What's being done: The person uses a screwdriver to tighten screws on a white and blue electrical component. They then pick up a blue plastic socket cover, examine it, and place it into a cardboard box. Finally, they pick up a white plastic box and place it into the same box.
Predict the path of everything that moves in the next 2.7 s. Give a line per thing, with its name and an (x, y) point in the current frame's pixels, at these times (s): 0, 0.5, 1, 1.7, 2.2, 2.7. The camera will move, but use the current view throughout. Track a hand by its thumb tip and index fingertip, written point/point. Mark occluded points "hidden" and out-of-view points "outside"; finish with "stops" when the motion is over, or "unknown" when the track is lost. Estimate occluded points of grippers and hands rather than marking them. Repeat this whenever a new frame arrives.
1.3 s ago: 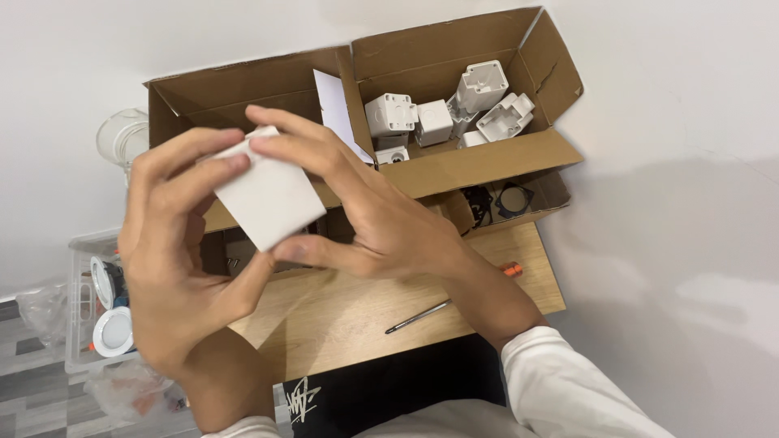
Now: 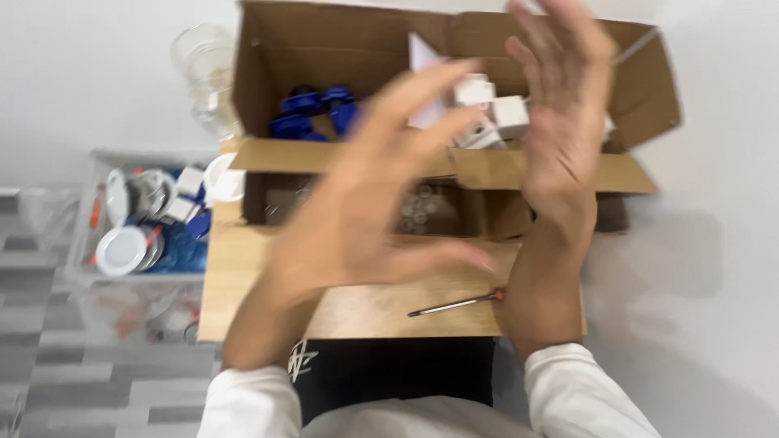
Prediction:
white and blue electrical socket: (200, 224) (200, 224) (199, 227) (198, 231) (157, 324) (396, 380)
left hand: (500, 267)/(489, 114) (397, 221)/(379, 287) unknown
right hand: (556, 126)/(565, 18) (473, 280)/(420, 274) (324, 386)/(257, 314) (319, 371)/(285, 317) (339, 394)/(323, 355) (400, 400)/(406, 355)

